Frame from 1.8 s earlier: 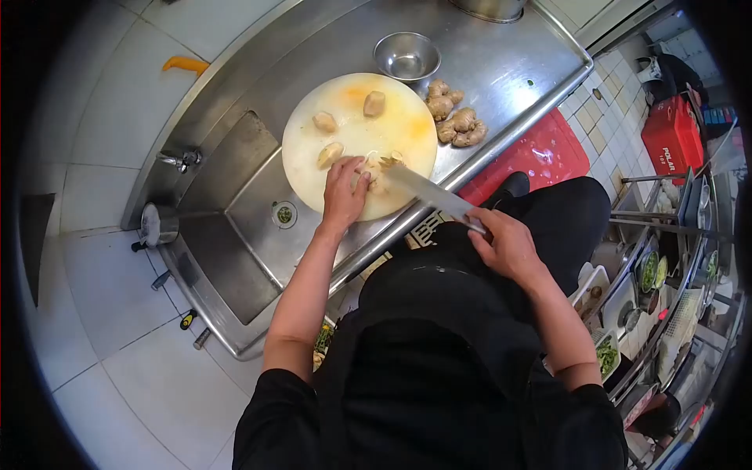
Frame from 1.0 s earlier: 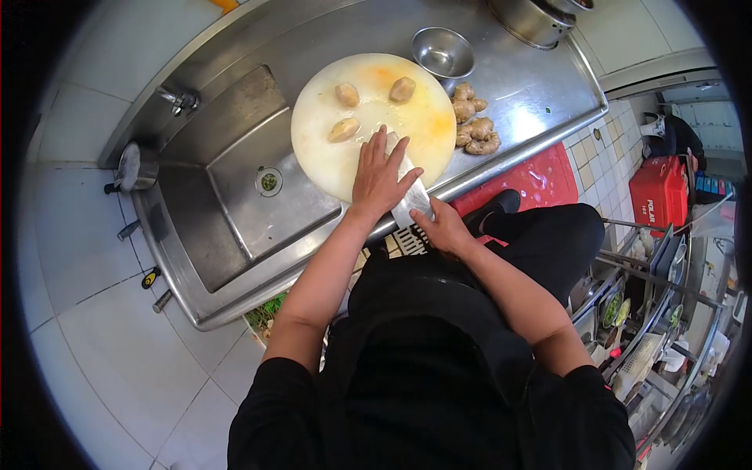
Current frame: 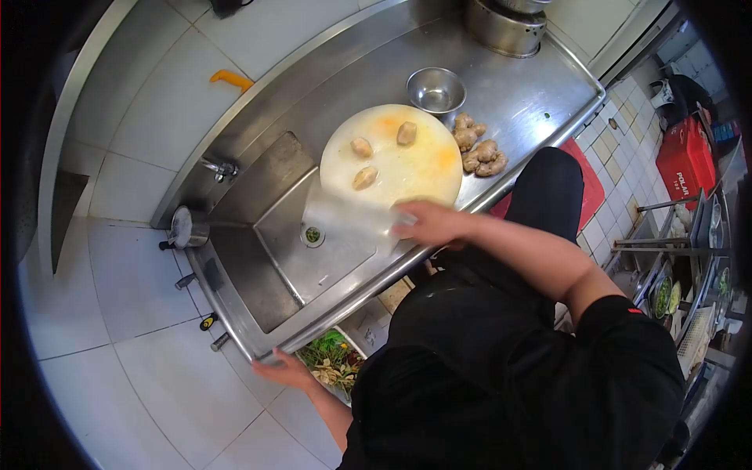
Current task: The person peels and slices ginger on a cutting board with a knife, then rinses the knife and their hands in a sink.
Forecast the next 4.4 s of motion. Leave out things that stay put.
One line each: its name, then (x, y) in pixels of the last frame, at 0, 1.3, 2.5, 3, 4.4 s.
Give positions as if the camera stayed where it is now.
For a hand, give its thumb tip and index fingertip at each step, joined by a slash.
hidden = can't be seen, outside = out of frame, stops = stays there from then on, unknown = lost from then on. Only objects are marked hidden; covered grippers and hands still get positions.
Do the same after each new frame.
cleaver with wooden handle: (350, 214) (595, 106) (548, 92) (427, 200) (425, 207)
knobby ginger root: (479, 154) (486, 151) (396, 194) (399, 210) (402, 212)
left hand: (275, 348)/(253, 359) (486, 166)/(481, 147) (384, 195)/(378, 197) (405, 221)/(388, 203) (410, 224)/(395, 207)
right hand: (394, 230)/(393, 218) (588, 124)/(585, 129) (549, 118)/(549, 120) (470, 237)/(472, 232) (470, 235)/(469, 227)

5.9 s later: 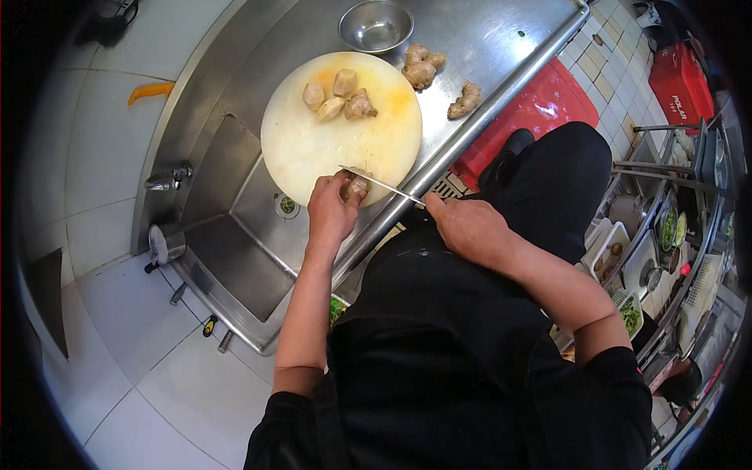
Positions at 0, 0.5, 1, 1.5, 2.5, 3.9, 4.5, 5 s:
cleaver with wooden handle: (382, 184) (380, 170) (375, 188) (360, 174) (360, 185) (358, 168) (359, 184) (357, 170)
left hand: (364, 193)/(349, 177) (360, 199)/(355, 178) (356, 205)/(351, 184) (357, 206)/(357, 184) (361, 200)/(345, 184) (362, 204)/(352, 184) (354, 204)/(349, 184) (349, 207)/(352, 190)
right hand: (443, 220)/(442, 210) (436, 203)/(435, 192) (441, 221)/(434, 206) (415, 198)/(410, 186) (423, 215)/(416, 204) (412, 196)/(409, 188) (425, 215)/(419, 202) (419, 208)/(410, 193)

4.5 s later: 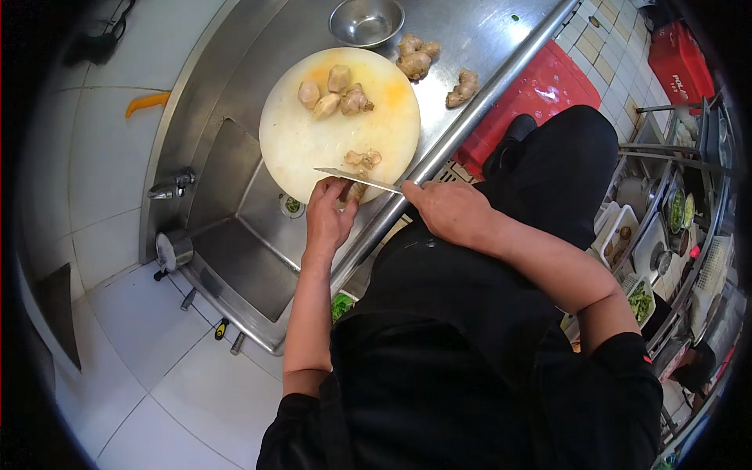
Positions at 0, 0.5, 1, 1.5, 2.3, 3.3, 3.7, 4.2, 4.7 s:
cleaver with wooden handle: (358, 179) (356, 165) (355, 181) (353, 164) (344, 177) (353, 184) (351, 189) (345, 182) (352, 183)
left hand: (356, 200)/(349, 180) (351, 203)/(353, 185) (356, 192)/(347, 181) (358, 205)/(351, 193) (361, 200)/(349, 185) (352, 193)/(333, 187) (353, 192)/(335, 184) (354, 194)/(336, 188) (352, 202)/(333, 194)
right hand: (427, 206)/(421, 194) (421, 200)/(411, 185) (421, 209)/(412, 196) (413, 193)/(407, 184) (408, 202)/(398, 188) (417, 208)/(417, 198) (418, 212)/(413, 200) (409, 202)/(401, 192) (414, 205)/(410, 193)

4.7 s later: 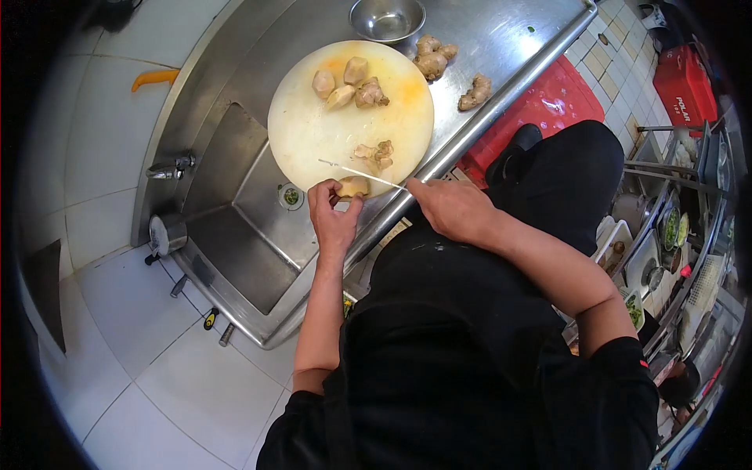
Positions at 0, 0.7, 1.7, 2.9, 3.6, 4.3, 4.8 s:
cleaver with wooden handle: (363, 175) (364, 171) (358, 186) (358, 184) (347, 165) (362, 188) (361, 189)
knobby ginger root: (353, 187) (353, 187) (339, 195) (351, 193) (357, 185) (350, 194) (348, 196)
right hand: (424, 202)/(421, 191) (423, 197)/(416, 185) (426, 208)/(413, 196) (424, 212)/(415, 199) (406, 192)/(401, 182) (430, 215)/(422, 201) (427, 214)/(419, 202)

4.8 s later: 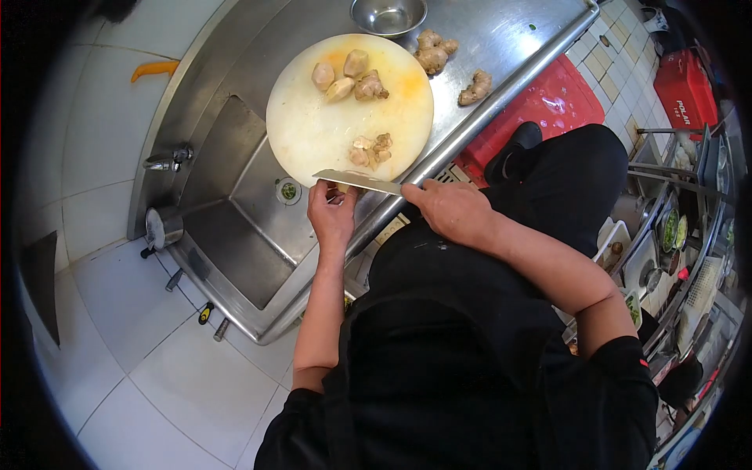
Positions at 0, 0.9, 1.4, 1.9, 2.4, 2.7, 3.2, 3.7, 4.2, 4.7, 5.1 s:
cleaver with wooden handle: (358, 181) (364, 154) (348, 181) (340, 155) (386, 163) (382, 168) (372, 153) (368, 162) (364, 172) (353, 159) (358, 154)
knobby ginger root: (345, 189) (351, 188) (355, 189) (352, 186) (335, 172) (343, 164) (353, 161) (354, 170) (348, 183) (354, 170) (354, 173)
left hand: (355, 185)/(340, 178) (350, 199)/(337, 185) (350, 194)/(340, 179) (349, 199)/(342, 181) (347, 179)/(334, 166) (334, 150)/(333, 150) (357, 173)/(344, 153) (362, 178)/(344, 160) (362, 175)/(344, 167) (360, 175)/(342, 164) (358, 182)/(342, 166)
right hand: (425, 207)/(417, 195) (415, 179)/(407, 164) (417, 195)/(407, 186) (403, 179)/(391, 167) (433, 190)/(436, 179) (426, 197)/(430, 187) (423, 186)/(423, 177) (431, 195)/(428, 184) (433, 202)/(424, 189) (416, 184)/(408, 172) (398, 176)/(394, 164)

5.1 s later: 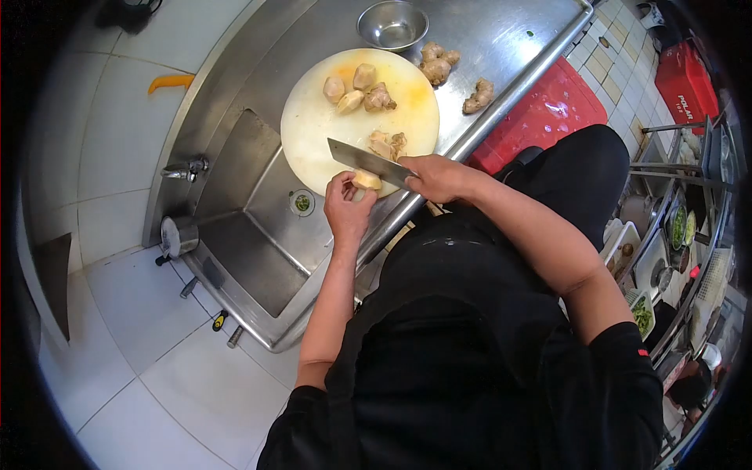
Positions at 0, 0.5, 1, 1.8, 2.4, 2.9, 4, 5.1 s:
cleaver with wooden handle: (369, 162) (373, 184) (363, 174) (385, 179) (381, 178) (378, 177) (375, 160) (387, 168)
knobby ginger root: (365, 181) (360, 194) (365, 186) (369, 189) (366, 188) (365, 188) (366, 193) (362, 196)
left hand: (370, 189)/(354, 174) (368, 195)/(354, 178) (367, 194)/(354, 177) (371, 197)/(358, 180) (374, 195)/(357, 180) (373, 195)/(354, 180) (372, 207)/(358, 188) (372, 207)/(352, 198)
right hand: (407, 182)/(403, 171) (441, 207)/(429, 193) (427, 194)/(415, 182) (430, 204)/(427, 194) (437, 206)/(438, 197) (434, 203)/(432, 194) (425, 186)/(421, 175) (440, 194)/(435, 183)

